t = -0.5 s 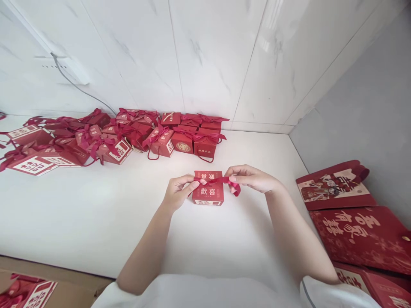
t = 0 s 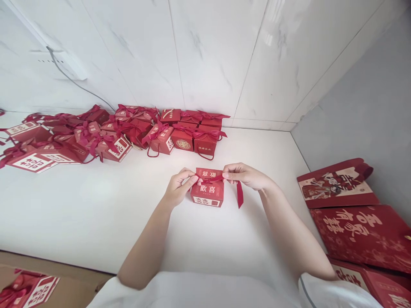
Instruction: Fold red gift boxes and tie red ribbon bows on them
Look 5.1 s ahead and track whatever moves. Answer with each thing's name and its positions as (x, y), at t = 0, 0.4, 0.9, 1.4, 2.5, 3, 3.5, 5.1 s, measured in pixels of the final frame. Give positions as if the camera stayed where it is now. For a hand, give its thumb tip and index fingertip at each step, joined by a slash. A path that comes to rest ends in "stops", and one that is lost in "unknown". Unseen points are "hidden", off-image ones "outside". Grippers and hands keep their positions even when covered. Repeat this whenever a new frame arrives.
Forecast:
small red gift box with ribbon: (208, 187) (213, 184) (212, 172) (214, 169) (213, 168) (213, 175) (217, 170) (213, 171)
left hand: (196, 178)/(200, 182) (205, 170)/(209, 175) (210, 158)/(215, 155) (208, 155)/(214, 154) (201, 163)/(199, 169) (204, 173)/(201, 177) (206, 172)/(204, 179) (211, 160)/(209, 160)
right hand: (224, 175)/(226, 182) (226, 168)/(222, 174) (228, 156)/(222, 157) (224, 152)/(221, 157) (225, 156)/(229, 162) (223, 161)/(228, 167) (227, 158)/(231, 164) (219, 159)/(216, 158)

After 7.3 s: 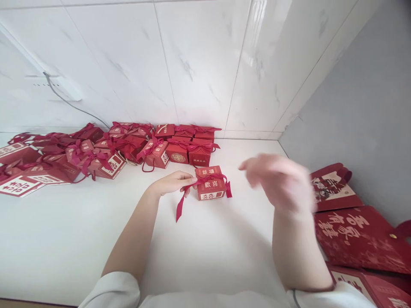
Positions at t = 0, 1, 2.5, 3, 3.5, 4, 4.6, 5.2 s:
left hand: (199, 180)/(192, 190) (200, 172)/(207, 175) (204, 175)/(206, 173) (204, 175)/(202, 174) (208, 176)/(207, 176) (208, 182)/(206, 188) (208, 183)/(209, 182) (199, 183)/(191, 190)
right hand: (246, 166)/(234, 177) (219, 168)/(215, 174) (213, 173)/(206, 173) (211, 174)/(212, 173) (209, 177)/(210, 176) (209, 179)/(208, 171) (209, 178)/(209, 171) (217, 167)/(223, 178)

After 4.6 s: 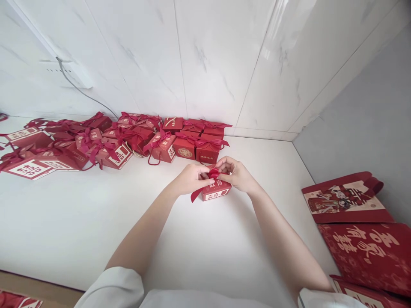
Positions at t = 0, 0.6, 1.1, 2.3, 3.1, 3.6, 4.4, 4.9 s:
small red gift box with ribbon: (215, 186) (214, 182) (216, 181) (213, 182) (213, 181) (209, 182) (208, 179) (210, 178)
left hand: (216, 182)/(216, 181) (206, 180)/(197, 187) (203, 177)/(196, 184) (207, 170)/(210, 169) (212, 169)/(212, 172) (211, 171)/(211, 173) (210, 169)/(208, 167) (202, 172)/(199, 177)
right hand: (217, 176)/(217, 169) (227, 165)/(231, 177) (228, 169)/(233, 176) (227, 169)/(224, 174) (229, 160)/(228, 168) (221, 166)/(219, 172) (218, 172)/(223, 166) (221, 169)/(226, 179)

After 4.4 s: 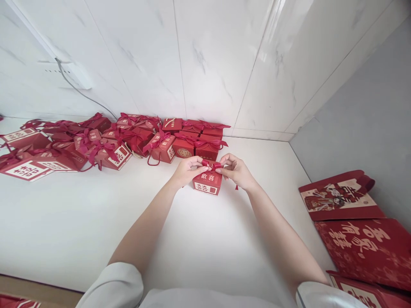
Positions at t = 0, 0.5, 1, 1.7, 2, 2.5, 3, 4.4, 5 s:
small red gift box with ribbon: (208, 179) (210, 177) (213, 178) (218, 185) (217, 185) (218, 184) (218, 185) (216, 188) (217, 189)
left hand: (209, 169)/(207, 167) (202, 172)/(199, 176) (198, 170)/(198, 177) (206, 176)/(211, 178) (211, 177)/(213, 182) (215, 174)/(215, 173) (215, 176)/(217, 177) (217, 169)/(213, 173) (213, 173)/(208, 178)
right hand: (218, 171)/(223, 165) (221, 169)/(225, 178) (226, 168)/(230, 175) (229, 166)/(230, 173) (229, 167)/(227, 173) (225, 174)/(222, 174) (220, 178)/(217, 166) (217, 174)/(218, 174) (223, 175)/(224, 174)

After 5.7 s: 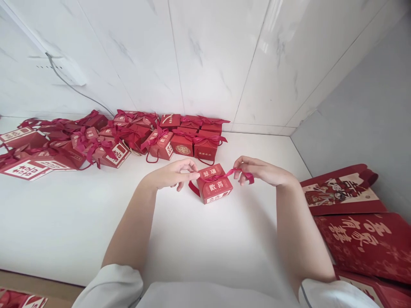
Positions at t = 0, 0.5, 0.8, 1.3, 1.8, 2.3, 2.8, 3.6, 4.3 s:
left hand: (198, 176)/(197, 175) (206, 184)/(199, 191) (200, 183)/(196, 187) (202, 186)/(200, 189) (206, 167)/(207, 172) (208, 168)/(210, 170) (206, 166)/(205, 174) (197, 176)/(195, 181) (202, 169)/(205, 177)
right hand: (240, 168)/(235, 169) (227, 176)/(232, 185) (231, 177)/(234, 183) (227, 173)/(230, 182) (229, 165)/(229, 173) (223, 163)/(220, 168) (222, 161)/(220, 165) (228, 169)/(228, 176) (227, 165)/(226, 171)

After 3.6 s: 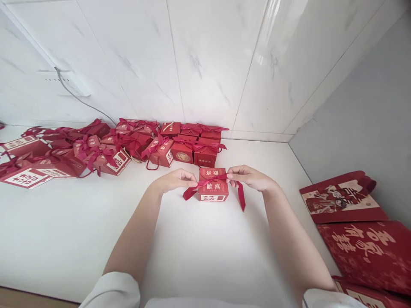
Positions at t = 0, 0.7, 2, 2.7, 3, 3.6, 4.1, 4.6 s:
left hand: (198, 184)/(196, 189) (202, 176)/(205, 184) (209, 176)/(210, 180) (211, 179)/(207, 172) (213, 177)/(211, 176) (212, 179)/(211, 167) (202, 172)/(196, 186) (198, 186)/(197, 189)
right hand: (228, 176)/(228, 184) (227, 172)/(226, 179) (218, 177)/(217, 171) (219, 179)/(222, 175) (219, 180)/(219, 177) (221, 178)/(220, 176) (227, 171)/(234, 182) (227, 174)/(232, 180)

